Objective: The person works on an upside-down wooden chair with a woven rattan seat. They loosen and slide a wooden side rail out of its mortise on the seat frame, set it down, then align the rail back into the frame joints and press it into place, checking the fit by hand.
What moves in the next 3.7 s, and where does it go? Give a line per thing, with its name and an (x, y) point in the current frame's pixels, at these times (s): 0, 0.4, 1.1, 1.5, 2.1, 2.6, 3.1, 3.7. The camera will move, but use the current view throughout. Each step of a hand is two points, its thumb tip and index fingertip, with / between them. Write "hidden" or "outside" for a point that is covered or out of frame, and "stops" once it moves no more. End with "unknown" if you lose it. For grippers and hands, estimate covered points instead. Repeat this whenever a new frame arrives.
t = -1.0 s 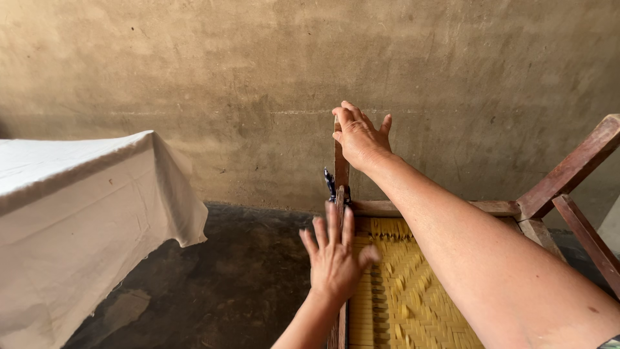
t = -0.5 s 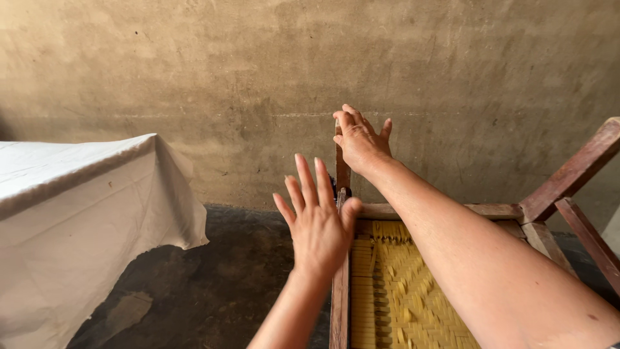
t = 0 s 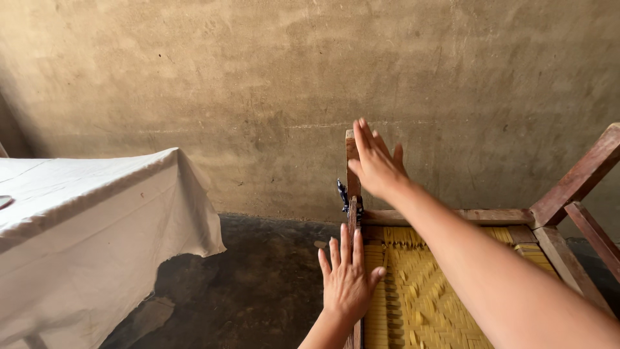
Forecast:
left hand: (384, 268)/(351, 232) (298, 283)/(272, 263) (319, 292)/(287, 269) (343, 307)/(302, 279) (356, 325)/(319, 293) stops
right hand: (348, 161)/(357, 122) (304, 248)/(300, 200) (304, 256)/(306, 207) (306, 264)/(308, 216) (319, 261)/(331, 215) (350, 240)/(374, 222) (344, 264)/(369, 229) (338, 239)/(371, 221)

